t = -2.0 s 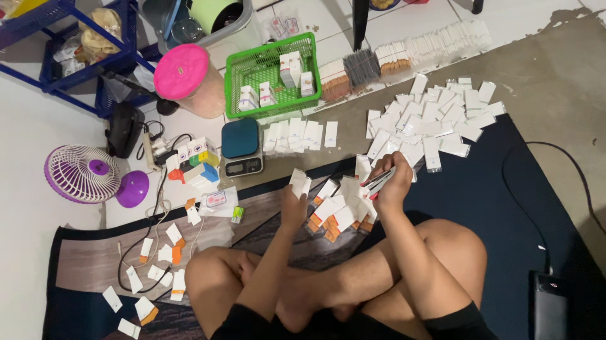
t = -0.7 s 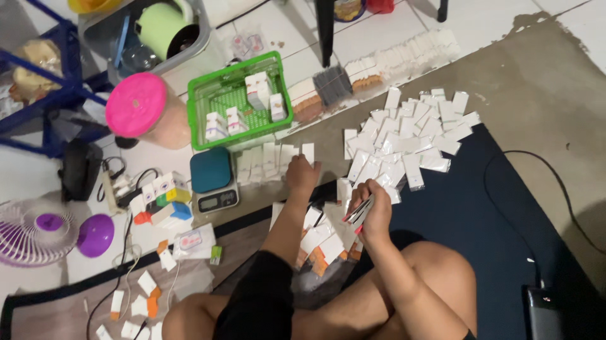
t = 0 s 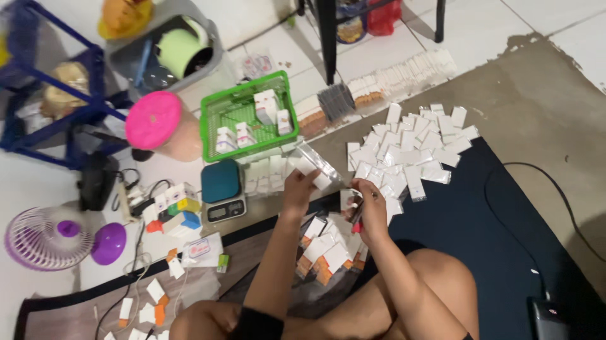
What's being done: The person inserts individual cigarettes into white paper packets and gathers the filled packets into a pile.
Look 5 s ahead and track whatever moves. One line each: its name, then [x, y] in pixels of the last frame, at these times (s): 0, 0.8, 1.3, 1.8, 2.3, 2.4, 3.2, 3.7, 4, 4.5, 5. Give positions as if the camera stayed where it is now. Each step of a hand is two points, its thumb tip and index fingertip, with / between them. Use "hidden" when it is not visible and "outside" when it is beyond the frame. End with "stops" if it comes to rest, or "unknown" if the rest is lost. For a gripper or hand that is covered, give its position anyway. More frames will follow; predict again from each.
metal stapler with red tip: [358, 213] [345, 217] [339, 221] [344, 219] [344, 227] [343, 228] [337, 223] [334, 226] [342, 221] [337, 223] [336, 224]
white packet in clear sleeve: [315, 170] [302, 220] [301, 226] [302, 231] [298, 252] [296, 254] [294, 230] [291, 228] [298, 239] [312, 259] [311, 260]
left hand: [320, 172]/[315, 169] [285, 208]/[287, 207] [283, 213]/[285, 213] [297, 218]/[291, 211] [283, 237]/[290, 230] [281, 239]/[288, 235] [300, 222]/[299, 231] [276, 215]/[278, 221] [294, 218]/[289, 215] [306, 230]/[305, 224] [301, 229]/[304, 227]
right hand: [361, 182]/[352, 182] [322, 206]/[323, 202] [316, 210]/[318, 208] [320, 212]/[319, 206] [321, 229]/[313, 226] [320, 232]/[311, 230] [314, 226]/[312, 219] [311, 228]/[308, 221] [315, 224]/[313, 205] [313, 223]/[312, 216] [313, 226]/[314, 220]

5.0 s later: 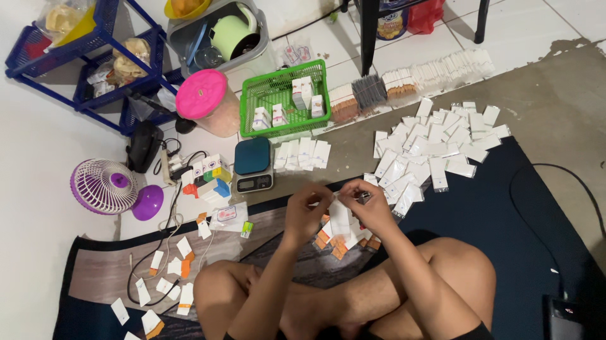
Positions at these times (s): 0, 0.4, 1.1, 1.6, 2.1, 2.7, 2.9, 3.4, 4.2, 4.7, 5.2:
metal stapler with red tip: [363, 197] [363, 198] [376, 200] [382, 207] [384, 208] [391, 198] [390, 199] [389, 202] [377, 211] [380, 213] [368, 205]
white packet in clear sleeve: [339, 216] [336, 211] [338, 211] [353, 216] [358, 218] [312, 204] [314, 203] [311, 206] [311, 224] stops
white packet in clear sleeve: hidden hidden hidden hidden hidden [310, 151] [310, 151] [310, 151] [312, 152] [312, 148] [331, 191]
left hand: [330, 195]/[333, 194] [340, 202]/[337, 200] [342, 199]/[338, 196] [367, 213]/[359, 210] [369, 215]/[365, 213] [318, 211]/[306, 201] [311, 203]/[311, 199] [314, 211]/[296, 200] [311, 163]/[305, 159] [312, 158]/[300, 151] [345, 188]/[340, 182]
right hand: [340, 197]/[341, 191] [343, 191]/[349, 187] [382, 178]/[378, 178] [399, 185]/[393, 199] [399, 180]/[396, 198] [407, 170]/[400, 187] [406, 170]/[398, 188] [402, 174]/[396, 190] [385, 191]/[384, 198] [381, 188]/[384, 189] [341, 203]/[348, 185]

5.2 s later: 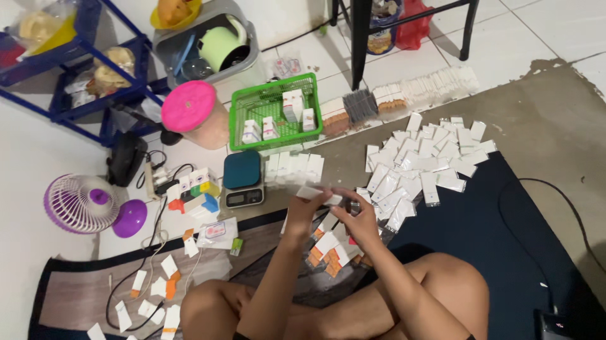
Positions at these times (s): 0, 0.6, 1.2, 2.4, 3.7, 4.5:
metal stapler with red tip: [353, 209] [353, 216] [354, 218] [349, 221] [342, 226] [353, 218]
white packet in clear sleeve: [317, 195] [313, 215] [318, 219] [308, 222] [308, 210] [315, 226]
left hand: [331, 193]/[326, 187] [301, 213]/[298, 212] [298, 216]/[303, 215] [306, 218]/[300, 203] [292, 201]/[293, 202] [318, 210]/[311, 205]
right hand: [328, 207]/[334, 189] [332, 212]/[331, 206] [336, 210]/[335, 205] [327, 224]/[327, 216] [320, 223]/[319, 218] [329, 215]/[331, 198]

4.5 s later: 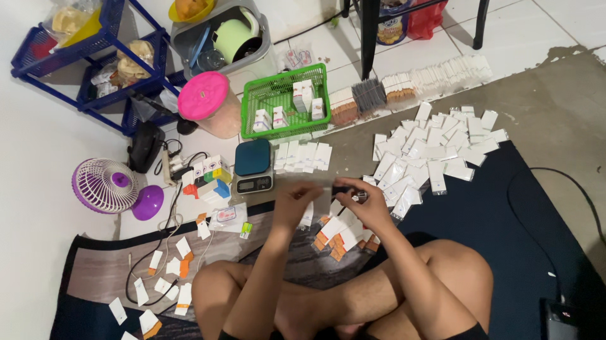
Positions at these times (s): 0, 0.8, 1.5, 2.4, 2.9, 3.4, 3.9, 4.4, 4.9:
metal stapler with red tip: [360, 197] [356, 201] [359, 200] [377, 207] [377, 207] [382, 196] [404, 191] stops
white packet in clear sleeve: [323, 201] [329, 219] [331, 211] [350, 216] [353, 218] [338, 209] [282, 197] [291, 201] [294, 202]
left hand: [326, 189]/[320, 184] [326, 199]/[330, 200] [332, 197]/[330, 196] [361, 214]/[355, 212] [366, 215]/[360, 215] [340, 220]/[339, 208] [290, 199]/[276, 194] [288, 205]/[287, 199] [291, 199]/[285, 195]
right hand: [337, 193]/[339, 178] [334, 198]/[335, 192] [335, 196]/[341, 188] [398, 178]/[385, 197] [392, 177]/[387, 197] [392, 169]/[390, 184] [418, 163]/[415, 179] stops

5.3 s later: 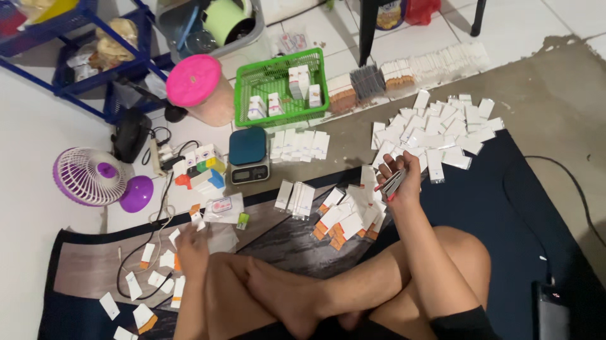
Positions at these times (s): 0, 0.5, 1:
metal stapler with red tip: [392, 184] [400, 198] [374, 258]
left hand: [205, 230]/[197, 223] [210, 271]/[195, 255] [218, 278]/[211, 270]
right hand: [404, 153]/[401, 167] [417, 158]/[401, 168] [389, 213]/[381, 244]

